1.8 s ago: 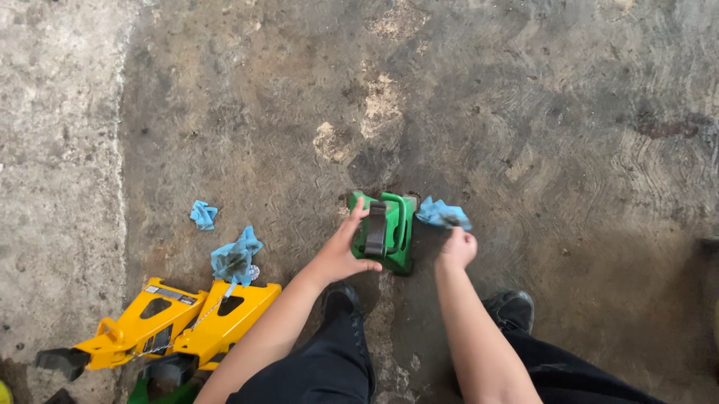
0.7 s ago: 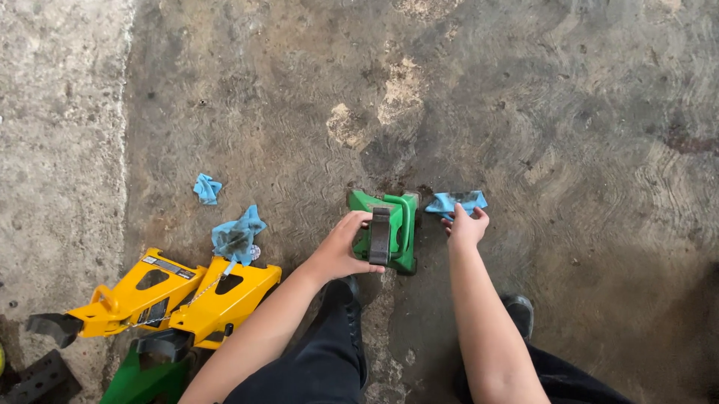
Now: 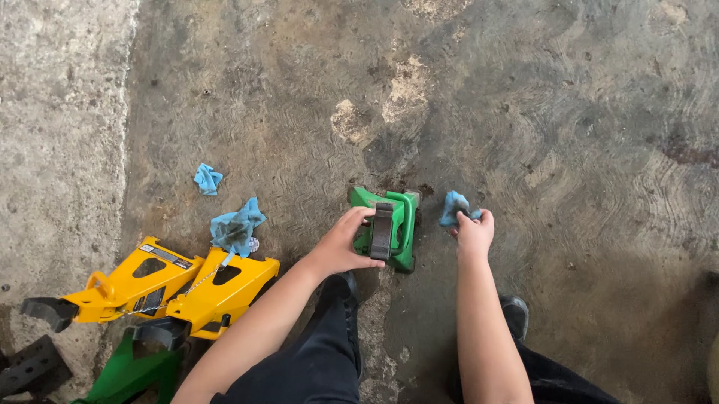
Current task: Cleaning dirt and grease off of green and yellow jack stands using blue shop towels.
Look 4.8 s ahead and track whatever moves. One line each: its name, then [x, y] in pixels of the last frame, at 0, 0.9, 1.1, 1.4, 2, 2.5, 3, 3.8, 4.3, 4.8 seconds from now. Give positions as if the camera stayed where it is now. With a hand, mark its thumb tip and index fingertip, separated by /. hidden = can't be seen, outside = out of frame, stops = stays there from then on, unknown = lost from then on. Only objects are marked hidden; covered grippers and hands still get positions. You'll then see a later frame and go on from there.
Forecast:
grease-stained blue shop towel: [457, 209] [477, 190] [453, 177] [382, 224] [376, 226] [376, 217] [377, 221] [379, 214] [383, 212] [382, 209]
left hand: [381, 267]/[376, 212] [374, 279]/[371, 207] [367, 264]/[359, 194] [344, 216]/[350, 195] [361, 249]/[357, 238] [365, 253]/[373, 236] [361, 256]/[370, 238] [367, 260]/[376, 235] [372, 264]/[378, 233] [373, 260]/[376, 225]
right hand: [459, 212]/[470, 211] [468, 200]/[477, 188] [448, 204]/[455, 191] [408, 264]/[388, 247] [391, 251]/[390, 244] [357, 285]/[378, 234] [359, 284]/[380, 237] [365, 275]/[387, 226] [367, 278]/[386, 226] [371, 274]/[389, 222]

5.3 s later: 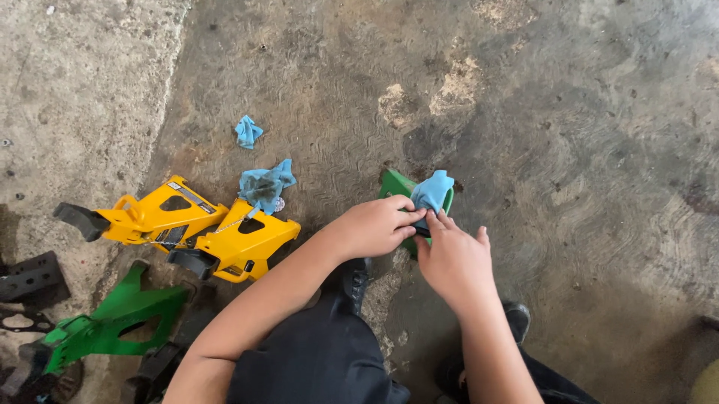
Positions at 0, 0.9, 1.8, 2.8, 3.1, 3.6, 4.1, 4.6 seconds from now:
left hand: [413, 233]/[423, 215] [407, 233]/[418, 223] [418, 212]/[412, 204] [416, 214]/[408, 206] stops
right hand: [420, 240]/[435, 210] [447, 241]/[437, 223] [431, 211]/[438, 218] [429, 215]/[436, 220] stops

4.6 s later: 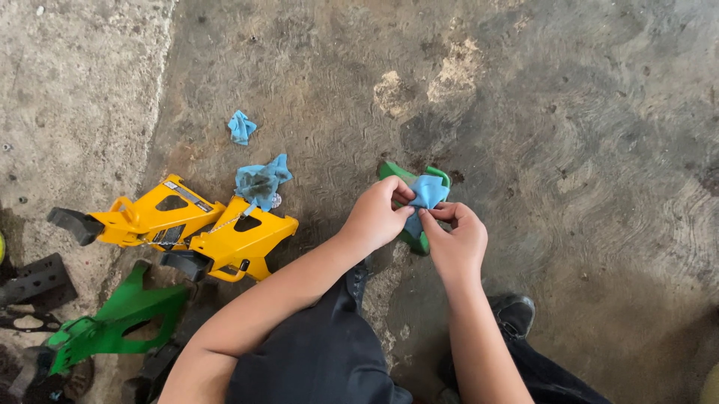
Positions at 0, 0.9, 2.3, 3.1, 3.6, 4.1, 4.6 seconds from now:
grease-stained blue shop towel: [426, 199] [423, 199] [431, 180] [431, 184] [435, 185] stops
left hand: [412, 209]/[409, 198] [418, 200]/[412, 194] [427, 174]/[423, 170] [428, 176]/[424, 174] [431, 178]/[427, 177] stops
right hand: [423, 212]/[433, 215] [427, 203]/[439, 205] [441, 177]/[449, 174] [439, 178]/[444, 174] [440, 182]/[446, 175] [354, 241]/[351, 213] [386, 257]/[369, 232]

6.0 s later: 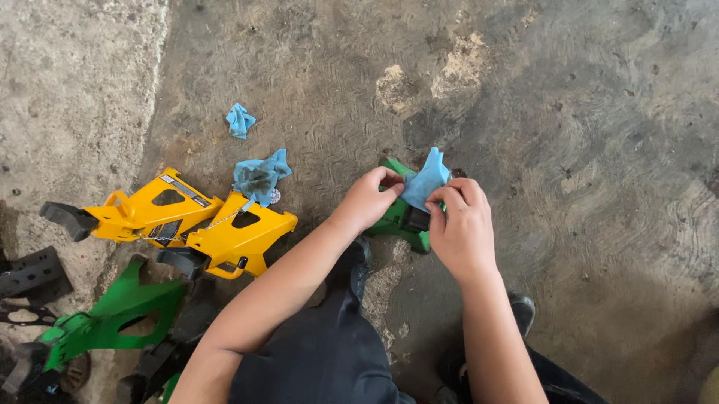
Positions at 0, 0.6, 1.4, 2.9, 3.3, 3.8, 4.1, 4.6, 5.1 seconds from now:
green jack stand with black saddle: [410, 208] [410, 208] [429, 206] [379, 191] [381, 191] [383, 192] [378, 192] [376, 192] [367, 189]
grease-stained blue shop towel: [427, 182] [431, 183] [531, 194] [440, 172] [407, 179] [369, 186] [383, 231] [415, 246] [455, 162]
left hand: [403, 186]/[399, 181] [421, 192]/[415, 172] [439, 215]/[426, 162] [335, 175]/[317, 132] [325, 170]/[309, 130] [328, 171]/[307, 132] [325, 169]/[307, 133] [327, 169]/[307, 132] [310, 167]/[292, 133]
right hand: [432, 204]/[436, 196] [412, 217]/[434, 188] [546, 199]/[541, 190] [425, 205]/[431, 183] [413, 211]/[408, 176] [366, 226]/[366, 188] [395, 258]/[388, 227] [424, 276]/[414, 247] [445, 194]/[449, 169]

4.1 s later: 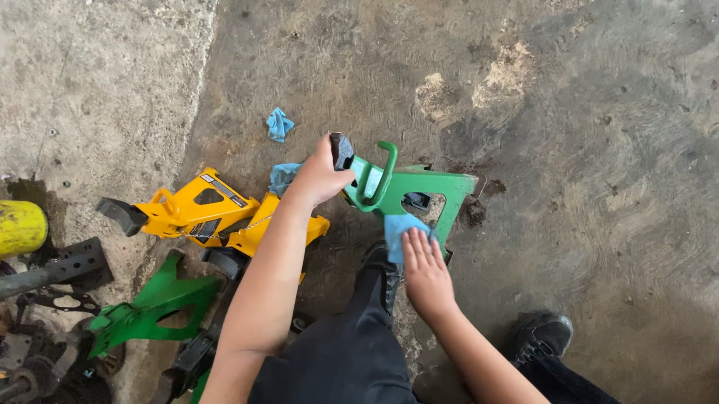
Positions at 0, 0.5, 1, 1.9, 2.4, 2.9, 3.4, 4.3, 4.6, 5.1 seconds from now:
green jack stand with black saddle: [402, 198] [400, 198] [391, 193] [401, 189] [406, 190] [417, 195] [417, 195] [424, 202] [422, 202] [422, 195]
grease-stained blue shop towel: [404, 236] [436, 253] [481, 171] [427, 177] [421, 235] [417, 186] [435, 230] [396, 249] [454, 227] [407, 198]
left hand: [351, 173]/[335, 136] [353, 172]/[335, 135] [336, 170]/[320, 136] [356, 173]/[331, 135] [364, 176]/[335, 135] [383, 184]/[357, 142] [388, 185]/[366, 142] [393, 191]/[371, 152] [393, 191]/[372, 152] [390, 185]/[368, 148]
right hand: [416, 264]/[410, 232] [444, 283]/[436, 253] [470, 202]/[475, 177] [420, 213]/[426, 186] [430, 269]/[423, 234] [407, 218]/[411, 188] [435, 265]/[441, 229] [412, 270]/[397, 241] [478, 229]/[472, 213] [406, 233]/[414, 199]

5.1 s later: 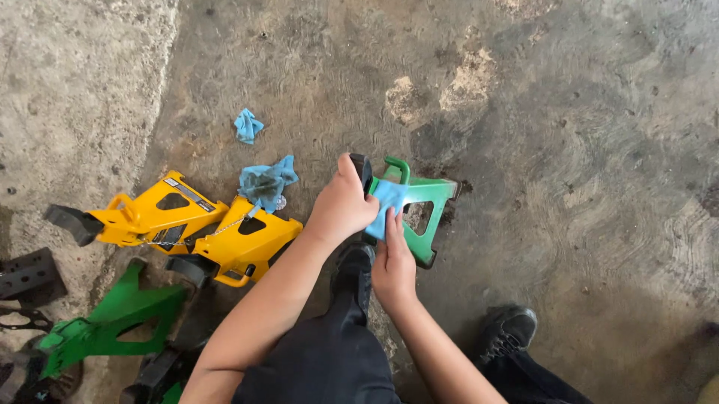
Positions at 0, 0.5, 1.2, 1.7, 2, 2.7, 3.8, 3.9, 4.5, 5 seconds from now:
green jack stand with black saddle: [401, 205] [396, 209] [397, 211] [391, 217] [390, 223] [396, 233] [459, 237] [452, 239] [455, 243] [458, 242]
grease-stained blue shop towel: [386, 208] [398, 160] [391, 239] [429, 234] [455, 231] [341, 232] [456, 222] [459, 237] [418, 185] [407, 186]
left hand: [370, 196]/[347, 158] [367, 196]/[341, 156] [376, 204]/[350, 163] [430, 237]/[409, 182] [414, 214]/[384, 170] [346, 230]/[349, 220] [439, 239]/[453, 221] [450, 264]/[475, 241] [422, 206]/[425, 179] [418, 227]/[417, 190]
right hand: [385, 242]/[393, 209] [403, 174]/[401, 161] [392, 251]/[389, 237] [426, 244]/[426, 231] [467, 237]/[465, 220] [436, 232]/[471, 205] [523, 251]/[529, 236] [521, 258]/[525, 240] [532, 262]/[538, 233] [537, 264]/[540, 234]

